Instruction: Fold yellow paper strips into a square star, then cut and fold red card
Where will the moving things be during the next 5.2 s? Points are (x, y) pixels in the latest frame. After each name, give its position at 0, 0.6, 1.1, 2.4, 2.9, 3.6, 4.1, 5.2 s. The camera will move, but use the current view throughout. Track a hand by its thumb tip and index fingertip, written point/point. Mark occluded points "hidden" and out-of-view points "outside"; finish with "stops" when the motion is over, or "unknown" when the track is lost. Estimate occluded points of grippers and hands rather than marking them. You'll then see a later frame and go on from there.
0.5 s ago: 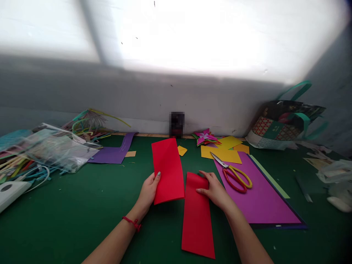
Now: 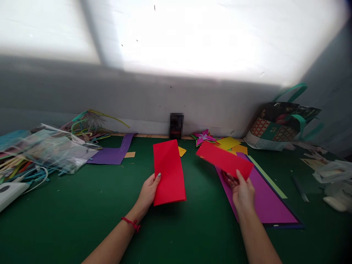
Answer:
wide folded red card: (169, 172) (171, 174) (181, 170) (172, 183) (179, 191) (182, 184) (184, 185) (177, 192)
left hand: (162, 173)/(166, 171) (163, 174)/(168, 172) (170, 181)/(175, 181) (162, 173)/(166, 167) (169, 179)/(173, 177) (174, 193)/(180, 186) (174, 186)/(175, 189) (169, 180)/(173, 181)
right hand: (234, 172)/(239, 171) (213, 171)/(205, 180) (190, 178)/(184, 181) (184, 188)/(182, 198) (192, 177)/(185, 179) (187, 182)/(185, 179) (190, 180)/(187, 179) (187, 182)/(186, 186)

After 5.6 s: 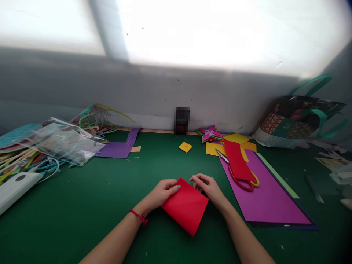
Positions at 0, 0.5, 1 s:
wide folded red card: (186, 206) (188, 208) (188, 195)
left hand: (181, 185)/(183, 192) (179, 178)/(184, 187) (180, 179)/(182, 180)
right hand: (195, 176)/(191, 182) (190, 182)/(189, 188) (196, 175)/(195, 181)

